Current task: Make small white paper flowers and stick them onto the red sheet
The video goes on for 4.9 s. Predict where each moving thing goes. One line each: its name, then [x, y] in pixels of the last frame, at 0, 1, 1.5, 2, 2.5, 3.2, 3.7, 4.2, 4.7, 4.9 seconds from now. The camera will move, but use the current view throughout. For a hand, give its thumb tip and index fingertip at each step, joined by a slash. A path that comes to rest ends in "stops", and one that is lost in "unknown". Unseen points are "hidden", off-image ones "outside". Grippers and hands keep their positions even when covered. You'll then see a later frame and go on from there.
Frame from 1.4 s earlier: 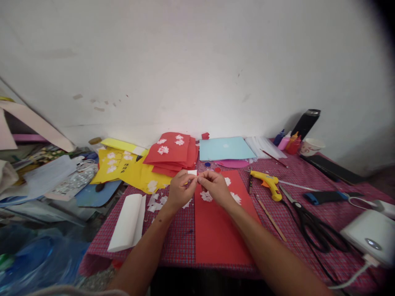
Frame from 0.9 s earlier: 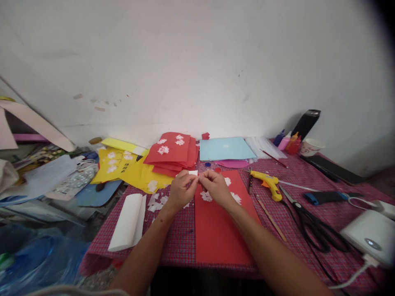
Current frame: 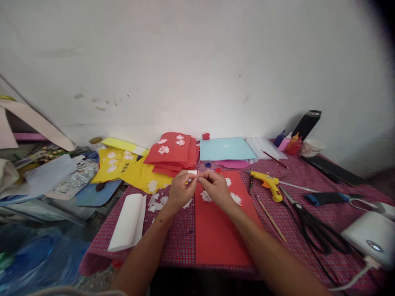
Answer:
small white paper square: [197, 176] [198, 176] [198, 176] [198, 176] [199, 176] [196, 177] [196, 178] [180, 169] [190, 173] [193, 176]
thin white paper layer: hidden hidden hidden hidden hidden hidden [199, 183] [187, 196] hidden hidden
left hand: [196, 179]/[198, 180] [196, 179]/[197, 183] [195, 178]/[196, 184] [195, 177]/[196, 182] [196, 178]/[196, 184] [197, 182]/[197, 181] [194, 180]/[194, 183] [183, 171]/[184, 169] [193, 176]/[191, 166] [196, 178]/[195, 167]
right hand: [200, 179]/[199, 180] [201, 179]/[201, 183] [200, 178]/[201, 183] [200, 179]/[199, 182] [201, 178]/[202, 184] [201, 178]/[203, 184] [201, 181]/[201, 179] [192, 193]/[194, 199] [201, 178]/[200, 177] [200, 177]/[199, 176]

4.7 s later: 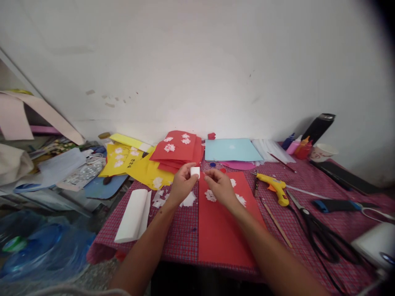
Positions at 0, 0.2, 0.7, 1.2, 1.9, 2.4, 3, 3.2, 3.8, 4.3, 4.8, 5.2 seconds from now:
small white paper square: [195, 172] [198, 174] [205, 175] stops
left hand: [198, 175]/[197, 164] [202, 177]/[200, 166] [203, 181]/[204, 171] [204, 180]/[204, 182] [202, 178]/[200, 183] [202, 178]/[201, 180] [200, 175]/[198, 173] [200, 176]/[201, 177] stops
right hand: [206, 177]/[205, 176] [205, 176]/[204, 175] [210, 173]/[213, 179] [209, 175]/[210, 176] [206, 177]/[206, 180] [206, 178]/[208, 181] [203, 180]/[205, 182] stops

